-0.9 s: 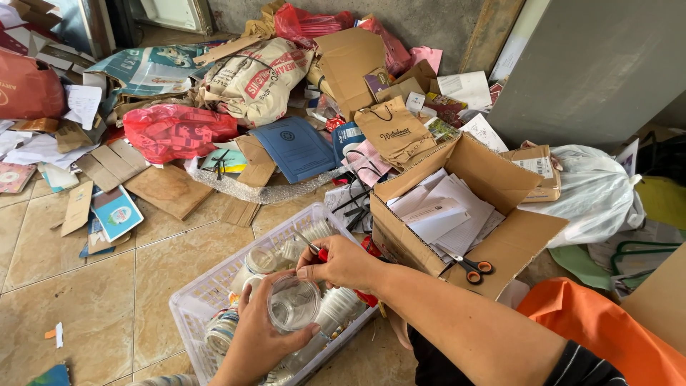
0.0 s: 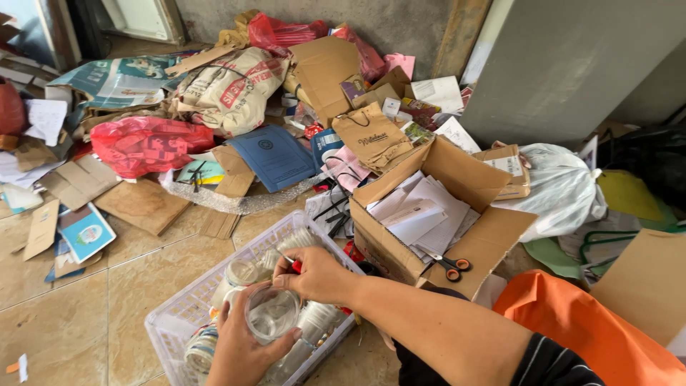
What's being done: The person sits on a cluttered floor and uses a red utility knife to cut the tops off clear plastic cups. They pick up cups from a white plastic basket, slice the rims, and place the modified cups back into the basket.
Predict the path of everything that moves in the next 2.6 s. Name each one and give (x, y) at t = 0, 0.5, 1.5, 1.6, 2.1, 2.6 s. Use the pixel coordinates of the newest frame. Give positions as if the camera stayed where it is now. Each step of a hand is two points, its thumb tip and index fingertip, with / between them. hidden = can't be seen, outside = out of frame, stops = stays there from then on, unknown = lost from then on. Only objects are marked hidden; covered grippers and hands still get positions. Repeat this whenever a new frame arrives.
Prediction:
red utility knife: (313, 281) (313, 282) (314, 280) (314, 281) (345, 275) (347, 267)
left hand: (297, 336)/(268, 285) (293, 339)/(258, 291) (285, 337)/(253, 289) (249, 309)/(251, 288) (296, 338)/(245, 284) (261, 321)/(258, 290)
right hand: (278, 285)/(279, 285) (273, 287)/(274, 287) (276, 287)/(278, 288) (277, 289)/(279, 289) (317, 227)/(305, 224) (343, 206)/(331, 216)

